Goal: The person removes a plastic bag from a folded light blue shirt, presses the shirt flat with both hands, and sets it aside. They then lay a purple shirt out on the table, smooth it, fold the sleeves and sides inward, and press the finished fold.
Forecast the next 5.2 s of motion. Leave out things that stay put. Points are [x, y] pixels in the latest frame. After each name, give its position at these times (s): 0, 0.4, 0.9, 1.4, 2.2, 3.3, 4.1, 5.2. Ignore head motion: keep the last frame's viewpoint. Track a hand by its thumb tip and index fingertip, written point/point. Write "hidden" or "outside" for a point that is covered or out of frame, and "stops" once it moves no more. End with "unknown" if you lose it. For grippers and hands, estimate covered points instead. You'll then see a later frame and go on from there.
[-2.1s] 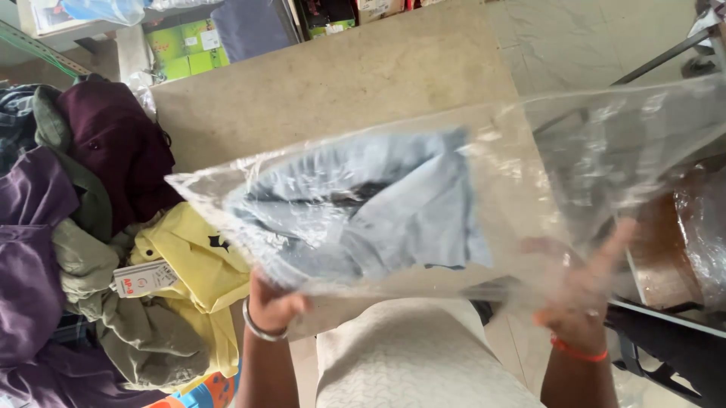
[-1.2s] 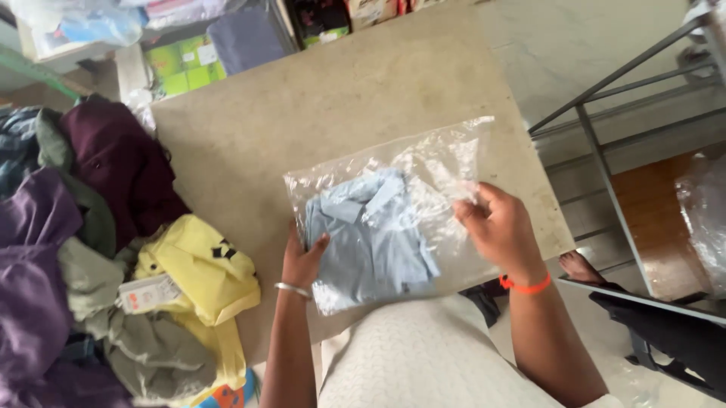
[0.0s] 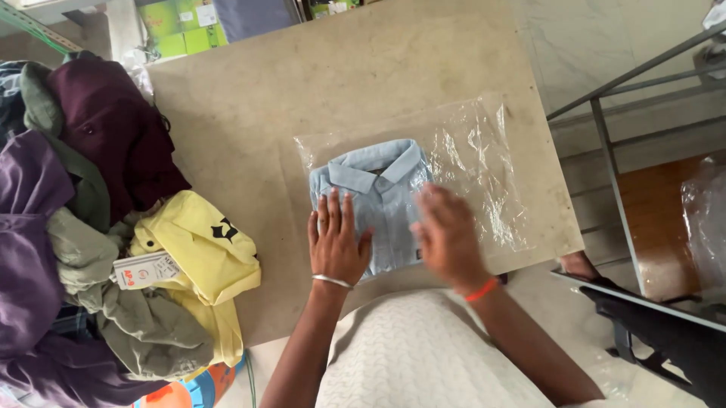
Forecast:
folded light blue shirt in clear plastic bag: [372, 206] [372, 206] [372, 206] [372, 206] [380, 220] [488, 236] [522, 255] hidden
left hand: [371, 228]/[344, 193] [374, 224]/[349, 192] [373, 227]/[350, 194] [343, 268]/[305, 252] [347, 265]/[340, 256] [446, 300]/[445, 277] [371, 227]/[375, 227] [362, 239]/[362, 235]
right hand: [414, 223]/[417, 194] [390, 233]/[391, 200] [390, 233]/[391, 202] [417, 240]/[427, 189] [460, 292]/[442, 280] [481, 292]/[466, 275] [530, 307]/[515, 297] [532, 275]/[525, 273]

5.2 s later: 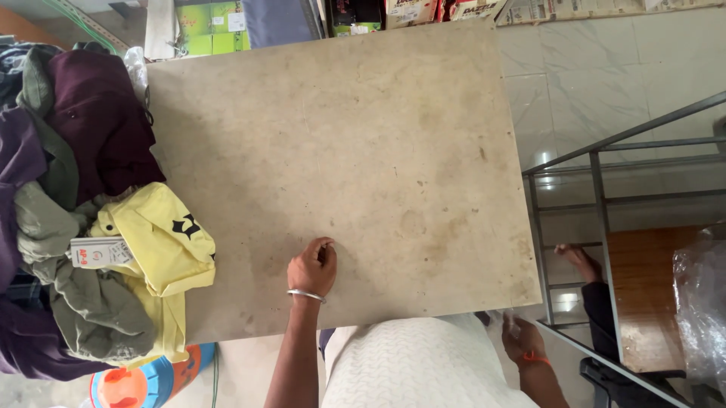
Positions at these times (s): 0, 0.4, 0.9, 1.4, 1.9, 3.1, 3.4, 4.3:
purple short-sleeved shirt: [16, 215] [16, 215] [16, 215] [16, 215] [16, 215] [355, 240] [370, 238] [300, 271]
left hand: [329, 247]/[331, 242] [329, 249]/[330, 242] [333, 284]/[337, 273] [295, 330]/[310, 304] outside [299, 281]/[295, 224] [262, 264]/[260, 259] [306, 275]/[290, 206]
right hand: [518, 318]/[512, 314] [470, 322]/[471, 323] [382, 330]/[379, 320] [394, 341]/[382, 319] [382, 308]/[386, 318] [421, 288]/[431, 255] [406, 322]/[397, 310] [365, 282]/[374, 255]

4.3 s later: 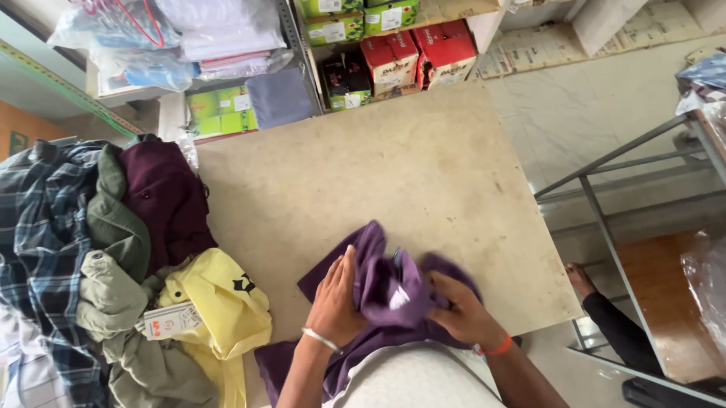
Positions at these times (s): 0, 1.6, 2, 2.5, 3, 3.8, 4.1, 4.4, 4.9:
purple short-sleeved shirt: [386, 297] [407, 278] [375, 200] [389, 237] [392, 245] [409, 243] [410, 240] [402, 233] [351, 236]
left hand: [372, 309]/[348, 247] [225, 234]/[220, 184] [346, 260]/[324, 226] [350, 361]/[334, 314] [289, 251]/[273, 226] [332, 313]/[328, 288] [365, 202]/[369, 180] [347, 187]/[328, 160] [266, 169]/[237, 156]
right hand: [423, 307]/[425, 280] [575, 85]/outside [410, 256]/[423, 222] [457, 320]/[461, 280] [485, 269]/[514, 252] [485, 203]/[505, 178] [486, 200]/[502, 177] [480, 191]/[497, 167] [445, 129]/[456, 104]

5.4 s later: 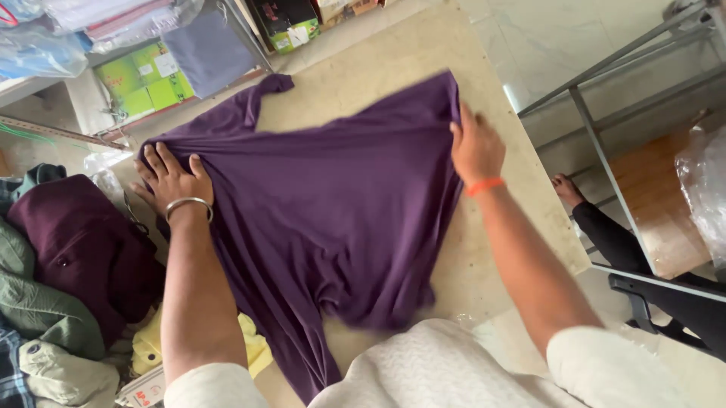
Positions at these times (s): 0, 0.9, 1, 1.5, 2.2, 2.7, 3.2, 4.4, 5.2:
purple short-sleeved shirt: [329, 210] [328, 189] [336, 190] [347, 198] [364, 211] [361, 219] [361, 202] [364, 184] [371, 199]
left hand: [193, 157]/[154, 144] [264, 296]/[228, 285] [263, 298]/[229, 286] [270, 300]/[240, 284] [251, 282]/[224, 266] [230, 196]/[204, 176] [204, 160]/[176, 141] [332, 382]/[324, 390] outside/[287, 403]
right hand: [453, 126]/[465, 100] [520, 229]/[513, 219] [539, 245]/[530, 235] [497, 237]/[511, 207] [502, 226]/[508, 195] [465, 139]/[462, 119] [443, 66]/[442, 32] [523, 262]/[530, 252] [571, 263]/[572, 250]

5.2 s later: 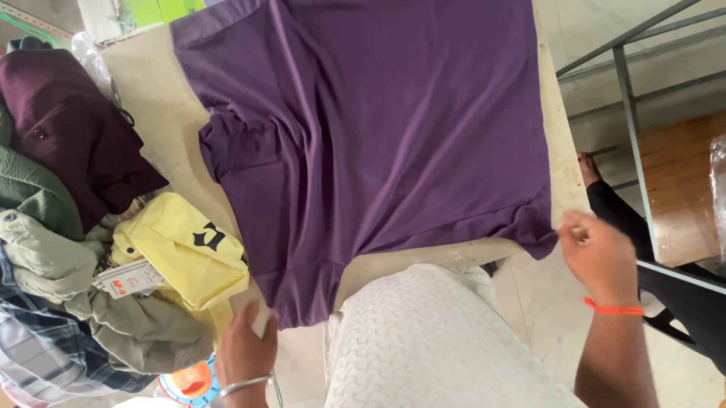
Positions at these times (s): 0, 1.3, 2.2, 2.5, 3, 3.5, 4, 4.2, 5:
purple short-sleeved shirt: [374, 130] [357, 124] [360, 131] [362, 127] [365, 121] [373, 126] [374, 127] [371, 126] [368, 132]
left hand: [276, 313]/[258, 303] [321, 278]/[312, 257] [232, 182]/[207, 157] [237, 193]/[202, 167] [276, 285]/[256, 289] [251, 300]/[240, 292] [261, 283]/[253, 286] [240, 289]/[243, 280] [254, 301]/[231, 297]
right hand: [559, 225]/[563, 213] [522, 229]/[512, 217] [533, 132]/[543, 129] [540, 161]/[555, 155] [534, 226]/[528, 216] [561, 230]/[536, 214] [547, 221]/[562, 198] [550, 223]/[550, 214] [560, 233]/[563, 195]

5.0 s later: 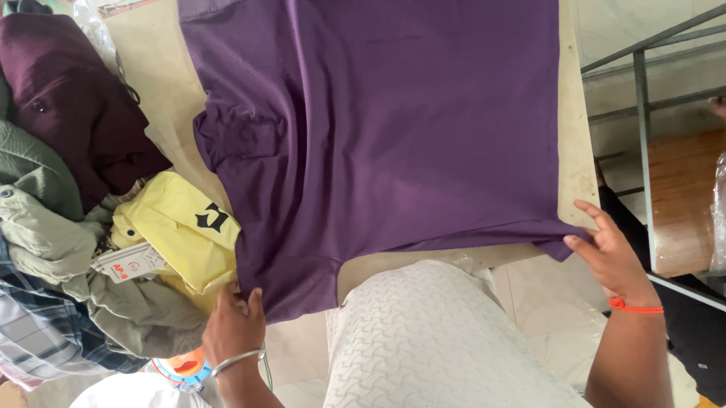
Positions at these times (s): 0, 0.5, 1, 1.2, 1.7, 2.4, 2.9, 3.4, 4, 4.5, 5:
purple short-sleeved shirt: [380, 125] [373, 121] [376, 125] [371, 126] [376, 125] [383, 135] [383, 131] [382, 105] [380, 129] [389, 147] [386, 150]
left hand: [255, 291]/[232, 285] [206, 126]/[183, 124] [206, 148]/[178, 133] [248, 215]/[228, 211] [281, 293]/[238, 289] [241, 331]/[240, 296] [198, 254]/[201, 223] [312, 207]/[304, 193] [283, 239]/[287, 229] [299, 228]/[280, 197] [254, 214]/[245, 206]
right hand: [567, 241]/[573, 203] [558, 234]/[566, 196] [553, 241]/[563, 203] [559, 237]/[567, 202] [575, 225]/[576, 201] [583, 237]/[580, 224] [618, 193]/[610, 188] [522, 165]/[566, 131] [567, 199]/[566, 194] [542, 205]/[556, 168] [618, 199]/[617, 203]

